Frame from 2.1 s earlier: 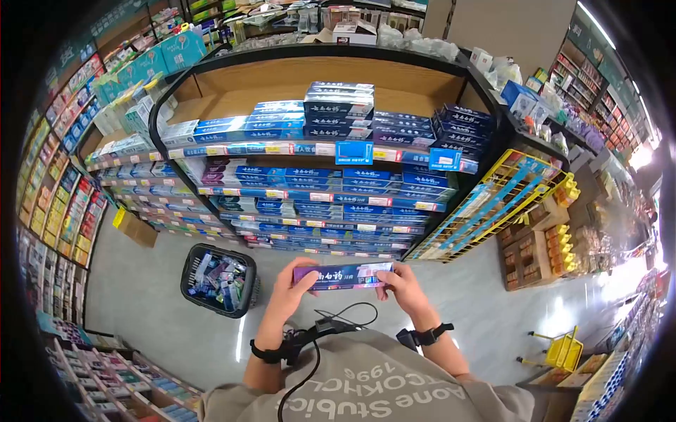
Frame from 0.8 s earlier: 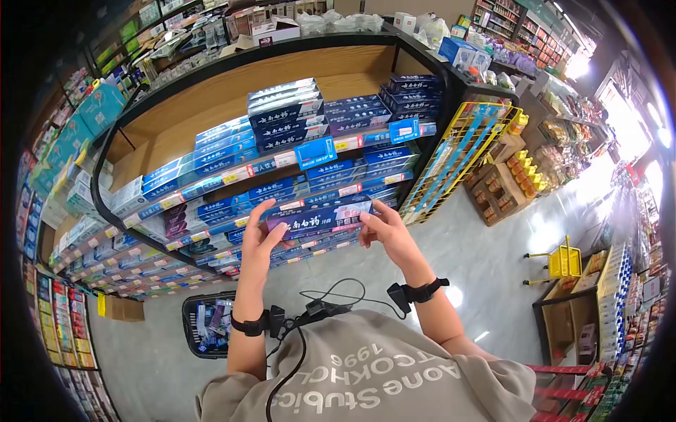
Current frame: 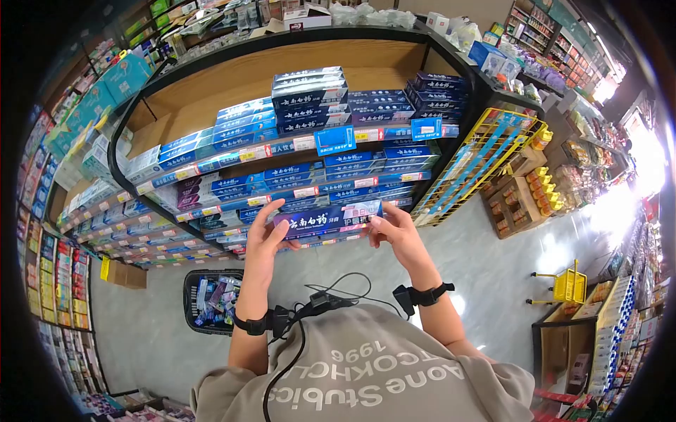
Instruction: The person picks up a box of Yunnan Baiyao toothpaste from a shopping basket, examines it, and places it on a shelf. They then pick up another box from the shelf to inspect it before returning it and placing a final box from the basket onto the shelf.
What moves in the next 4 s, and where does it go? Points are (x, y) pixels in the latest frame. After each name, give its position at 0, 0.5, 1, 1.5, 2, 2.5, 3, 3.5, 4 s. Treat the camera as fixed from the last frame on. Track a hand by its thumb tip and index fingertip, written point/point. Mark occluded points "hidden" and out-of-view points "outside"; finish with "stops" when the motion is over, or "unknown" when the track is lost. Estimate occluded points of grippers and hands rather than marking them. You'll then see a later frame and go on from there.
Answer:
purple and blue Yunnan Baiyao toothpaste box: (328, 219) (372, 251) (408, 271) (404, 282) (429, 304) (490, 354) (418, 293) (385, 286) (358, 265)
left hand: (285, 222)/(285, 204) (324, 249)/(327, 238) (382, 297)/(365, 264) (381, 319)/(364, 283) (411, 339)/(408, 306) (458, 401)/(476, 376) (399, 331)/(353, 259) (363, 314)/(292, 255) (343, 297)/(261, 244)
right hand: (372, 220)/(364, 212) (415, 267)/(410, 230) (443, 277)/(435, 243) (433, 283)/(427, 247) (445, 302)/(454, 256) (479, 343)/(499, 282) (438, 317)/(445, 266) (414, 300)/(405, 265) (391, 280)/(376, 227)

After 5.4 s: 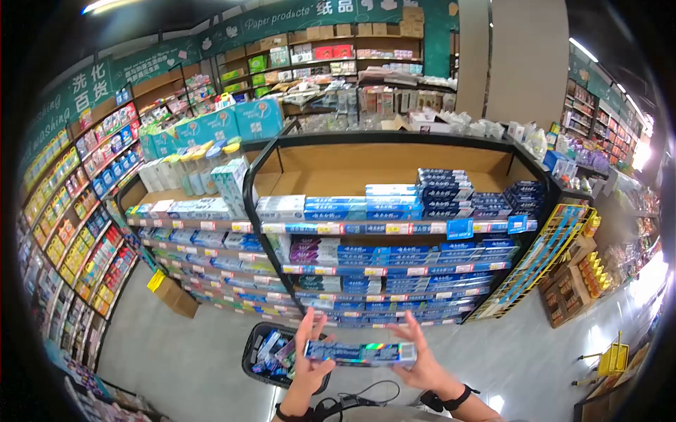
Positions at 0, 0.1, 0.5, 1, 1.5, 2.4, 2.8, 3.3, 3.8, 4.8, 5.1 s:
purple and blue Yunnan Baiyao toothpaste box: (360, 353) (366, 356) (378, 361) (431, 353) (499, 333) (538, 318) (538, 320) (537, 319) (539, 322) (518, 326) (520, 325)
left hand: (336, 362)/(305, 314) (340, 369)/(306, 315) (342, 381)/(306, 316) (411, 383)/(367, 316) (492, 355)/(465, 298) (536, 338)/(520, 287) (539, 337)/(528, 287) (539, 333)/(530, 291) (536, 336)/(533, 306) (512, 333)/(503, 316) (513, 331)/(503, 314)
right hand: (389, 365)/(415, 312) (396, 365)/(423, 313) (401, 374)/(442, 322) (442, 377)/(497, 311) (507, 346)/(550, 295) (544, 334)/(567, 286) (544, 329)/(561, 292) (545, 329)/(553, 300) (551, 331)/(557, 297) (536, 334)/(539, 318) (539, 331)/(542, 313)

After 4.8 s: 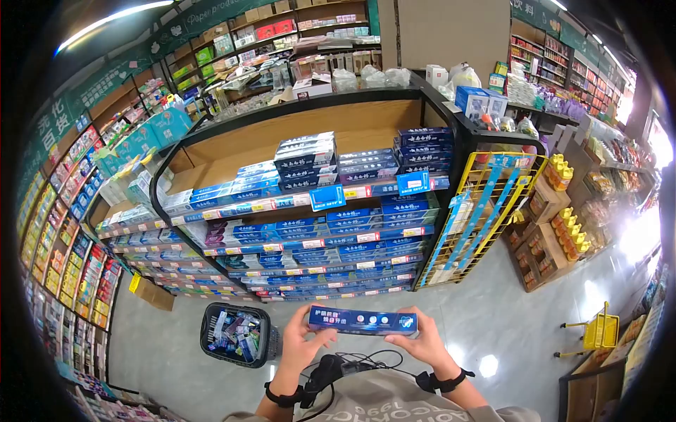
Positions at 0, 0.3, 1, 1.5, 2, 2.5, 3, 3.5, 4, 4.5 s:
purple and blue Yunnan Baiyao toothpaste box: (362, 322) (367, 322) (384, 292) (370, 252) (359, 213) (367, 171) (367, 162) stops
left hand: (334, 331)/(322, 307) (337, 330)/(326, 305) (353, 295)/(348, 272) (342, 257)/(335, 244) (332, 225)/(321, 208) (342, 187)/(331, 173) (346, 178)/(335, 162) (346, 181)/(336, 168) (349, 183)/(337, 173) (339, 200)/(325, 189)
right hand: (385, 338)/(395, 317) (390, 336)/(402, 311) (417, 308)/(429, 285) (408, 265)/(412, 241) (394, 224)/(401, 202) (391, 185)/(404, 163) (389, 168)/(398, 155) (385, 181)/(392, 162) (381, 186)/(385, 167) (388, 199)/(385, 186)

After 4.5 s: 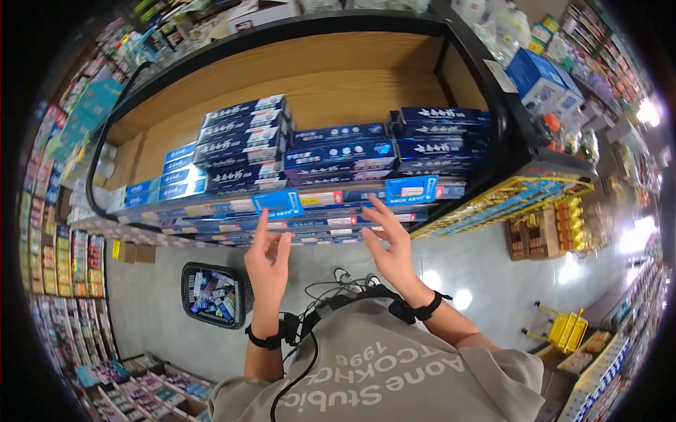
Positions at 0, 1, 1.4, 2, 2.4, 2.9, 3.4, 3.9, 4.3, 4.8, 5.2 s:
purple and blue Yunnan Baiyao toothpaste box: hidden hidden hidden hidden (211, 289) (210, 288) (163, 290) (170, 293) (203, 316) (287, 298) (310, 278)
left hand: (288, 236)/(267, 212) (194, 393)/(185, 381) (194, 401)/(187, 394) (183, 383)/(185, 382) (181, 385)/(186, 388) (177, 378)/(178, 378) (173, 382)/(168, 376) (177, 381)/(169, 368) (184, 356)/(163, 335) (256, 318)/(248, 291) (274, 304)/(266, 259)
right hand: (365, 234)/(364, 209) (196, 329)/(194, 318) (218, 293)/(223, 290) (209, 300)/(211, 297) (218, 300)/(219, 295) (211, 294)/(214, 291) (175, 295)/(170, 283) (189, 304)/(183, 290) (227, 312)/(215, 299) (329, 311)/(322, 286) (348, 304)/(350, 273)

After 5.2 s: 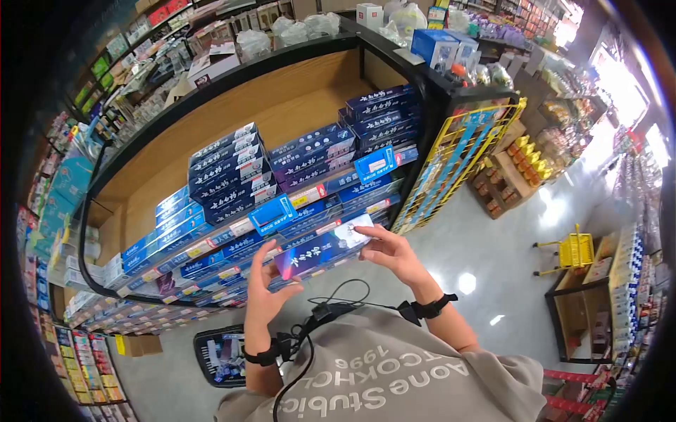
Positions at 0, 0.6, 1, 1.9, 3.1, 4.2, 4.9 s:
purple and blue Yunnan Baiyao toothpaste box: (314, 154) (314, 154) (314, 154) (314, 154) (304, 152) (295, 141) (304, 136)
purple and blue Yunnan Baiyao toothpaste box: (324, 248) (288, 244) (313, 238) (352, 219) (333, 251) (329, 258) (344, 258)
left hand: (301, 285)/(282, 246) (257, 263)/(253, 251) (269, 247)/(275, 242) (331, 241)/(315, 217) (325, 275)/(308, 258) (320, 278)/(307, 262) (333, 278)/(321, 263)
right hand: (365, 260)/(356, 233) (321, 239)/(322, 215) (342, 208)/(351, 223) (383, 220)/(379, 210) (316, 158)/(300, 140) (304, 149)/(288, 137) (336, 110)/(322, 94)

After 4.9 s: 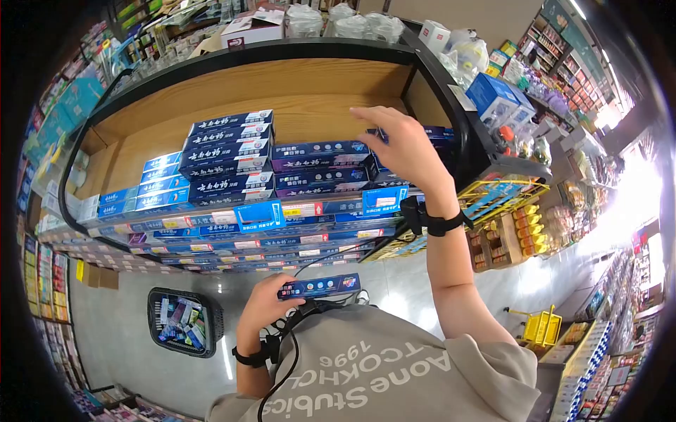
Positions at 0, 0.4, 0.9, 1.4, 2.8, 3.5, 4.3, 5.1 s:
purple and blue Yunnan Baiyao toothpaste box: (319, 287) (325, 291) (322, 294) (320, 295) (344, 246) (326, 245) (338, 265) (330, 270)
left hand: (302, 303)/(295, 284) (307, 305)/(301, 286) (304, 308)/(297, 289) (304, 310)/(297, 290) (303, 267)/(298, 225) (286, 275)/(272, 230) (294, 280)/(293, 258) (279, 272)/(279, 266)
right hand: (367, 138)/(358, 113) (339, 158)/(323, 140) (333, 160)/(315, 144) (332, 158)/(314, 144) (373, 263)/(380, 225) (358, 258)/(364, 212) (368, 270)/(367, 246) (373, 276)/(364, 256)

